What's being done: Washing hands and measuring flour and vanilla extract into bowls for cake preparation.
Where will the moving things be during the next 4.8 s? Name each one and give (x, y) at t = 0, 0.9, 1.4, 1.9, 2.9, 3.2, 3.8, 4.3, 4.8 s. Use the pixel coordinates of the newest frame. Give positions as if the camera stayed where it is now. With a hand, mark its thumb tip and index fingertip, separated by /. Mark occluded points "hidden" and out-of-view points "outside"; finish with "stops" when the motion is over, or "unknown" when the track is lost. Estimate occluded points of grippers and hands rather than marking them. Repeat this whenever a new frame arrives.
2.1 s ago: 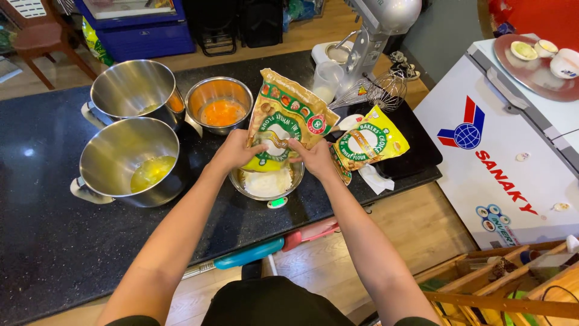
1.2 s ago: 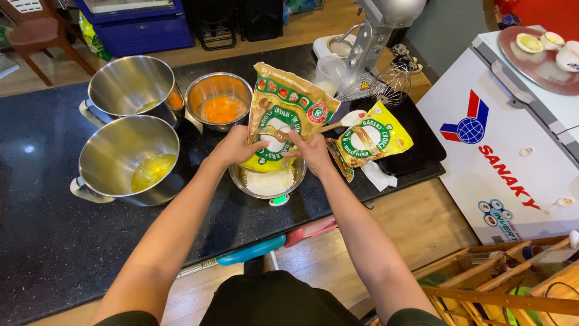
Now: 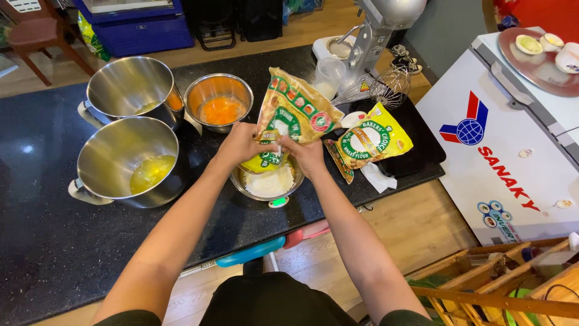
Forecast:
yellow and green wheat flour bag: (288, 120) (287, 137) (286, 139) (282, 142) (281, 123) (284, 126) (282, 120) (280, 120) (286, 119)
left hand: (275, 149)/(271, 136) (253, 146)/(248, 131) (245, 141)/(238, 114) (270, 154)/(267, 146) (266, 149)/(261, 140) (266, 147)/(263, 139) (270, 148)/(260, 137) (262, 148)/(255, 134) (251, 151)/(243, 146)
right hand: (284, 139)/(288, 127) (340, 125)/(334, 114) (315, 127)/(318, 126) (292, 130)/(302, 123) (277, 150)/(279, 147) (281, 151)/(285, 143) (285, 149)/(286, 146) (296, 155)/(297, 155) (298, 148)/(297, 148)

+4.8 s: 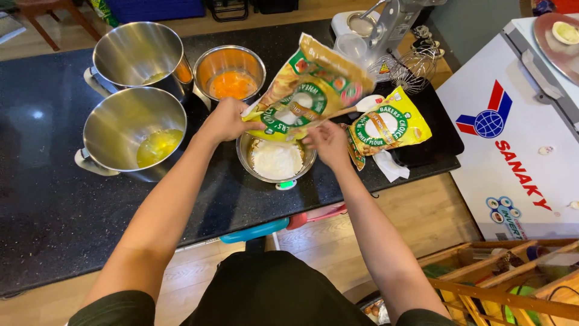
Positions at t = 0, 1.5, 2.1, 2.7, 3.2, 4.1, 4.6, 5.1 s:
yellow and green wheat flour bag: (300, 97) (304, 96) (298, 90) (301, 92) (306, 99) (281, 105) (286, 113) (288, 115)
left hand: (262, 129)/(253, 123) (282, 137)/(274, 119) (286, 135)/(278, 124) (285, 136)/(277, 123) (285, 135)/(275, 124) (262, 114)/(261, 106) (267, 120)/(261, 115) (273, 119)/(255, 120)
right hand: (310, 129)/(309, 128) (295, 132)/(295, 134) (309, 114)/(307, 115) (316, 108)/(312, 109) (317, 111)/(314, 112) (313, 104)/(314, 106) (348, 66)/(349, 59) (299, 65)/(303, 66)

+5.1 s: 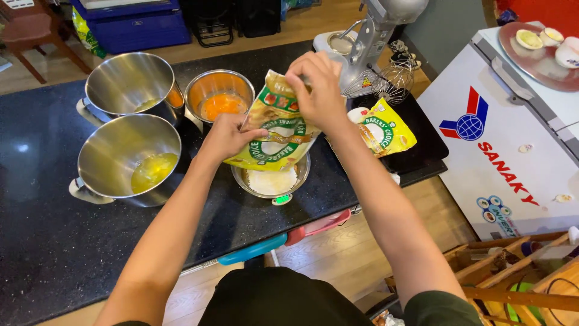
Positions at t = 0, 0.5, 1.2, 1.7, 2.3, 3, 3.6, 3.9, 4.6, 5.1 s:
yellow and green wheat flour bag: (279, 129) (276, 129) (288, 106) (284, 114) (318, 116) (459, 286) outside (392, 325) (409, 298) hidden
left hand: (264, 134)/(248, 135) (267, 134)/(257, 128) (260, 144)/(259, 140) (266, 148)/(259, 135) (271, 149)/(252, 123) (372, 247)/(370, 240) (378, 285)/(376, 282) (367, 292)/(364, 289) (372, 252)/(369, 246) (321, 176)/(313, 168)
right hand: (286, 82)/(290, 83) (293, 88)/(295, 90) (294, 137)/(289, 137) (279, 141)/(278, 138) (307, 143)/(305, 145) (432, 289)/(432, 290) outside outside (388, 292)/(386, 298) (326, 180)/(326, 194)

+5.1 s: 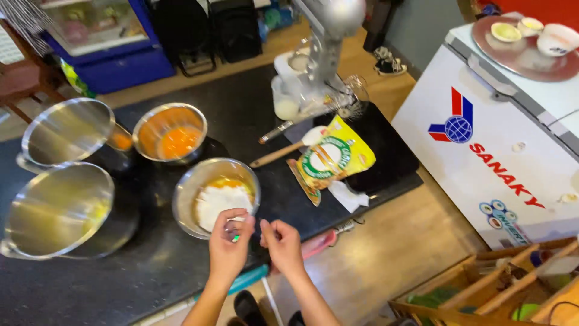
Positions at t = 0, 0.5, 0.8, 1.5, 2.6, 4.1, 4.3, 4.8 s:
yellow and green wheat flour bag: (332, 157) (327, 152) (321, 154) (321, 164) (321, 166) (318, 167) stops
left hand: (252, 222)/(244, 213) (187, 202)/(180, 189) (263, 179)/(261, 171) (316, 140)/(317, 150) (314, 141)/(315, 146) (313, 154)/(319, 161) (315, 147)/(316, 151) (309, 151)/(315, 156)
right hand: (264, 224)/(265, 239) (350, 141)/(366, 133) (342, 141)/(348, 143) (326, 145)/(333, 152) (325, 142)/(327, 146) (315, 147)/(319, 155) (312, 144)/(318, 153) (309, 148)/(311, 156)

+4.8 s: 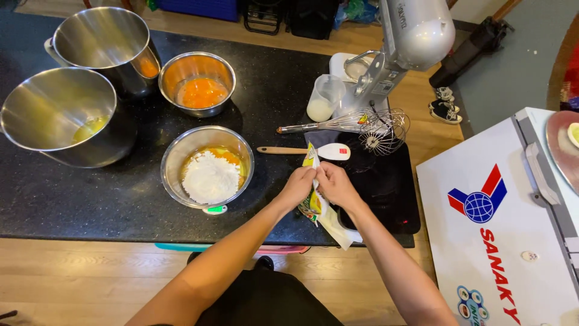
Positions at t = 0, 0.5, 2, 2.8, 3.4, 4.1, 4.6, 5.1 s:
yellow and green wheat flour bag: (315, 188) (312, 189) (321, 191) (305, 184) (272, 158) (266, 159) (266, 164) (270, 166)
left hand: (315, 171)/(319, 178) (310, 168)/(311, 178) (318, 183)/(320, 174) (317, 161)/(310, 159) (236, 147)/(224, 153) (225, 153)/(216, 160) (219, 156)/(212, 158) (223, 156)/(218, 158)
right hand: (316, 169)/(314, 177) (316, 169)/(318, 180) (338, 171)/(340, 180) (330, 178)/(302, 179) (307, 157)/(301, 152) (296, 160)/(296, 143) (295, 163)/(298, 143) (297, 166)/(300, 146)

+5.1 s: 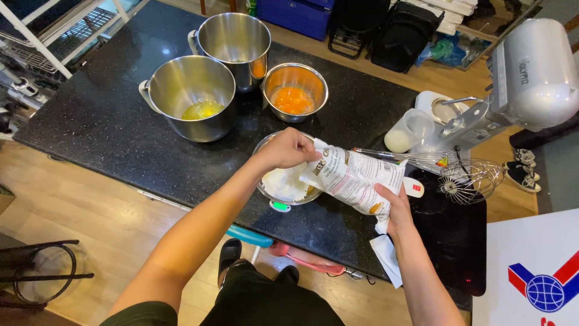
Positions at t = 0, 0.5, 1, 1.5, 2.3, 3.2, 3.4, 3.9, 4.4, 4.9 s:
yellow and green wheat flour bag: (354, 179) (356, 188) (360, 191) (361, 196) (372, 206) (385, 208) (389, 211) (384, 210) (393, 214) (390, 214)
left hand: (318, 159)/(312, 159) (363, 150)/(349, 153) (393, 125)/(383, 126) (350, 155)/(351, 140) (393, 191)/(375, 167) (375, 196)/(364, 196) (382, 203)/(369, 200) (366, 204)/(361, 201) (382, 206)/(377, 202) (385, 199)/(383, 195)
right hand: (377, 187)/(382, 169) (381, 194)/(364, 188) (382, 209)/(349, 198) (368, 211)/(338, 201) (377, 227)/(345, 210) (421, 210)/(434, 192) (419, 203)/(419, 189) (425, 202)/(427, 197) (434, 205)/(436, 200) (426, 205)/(432, 199)

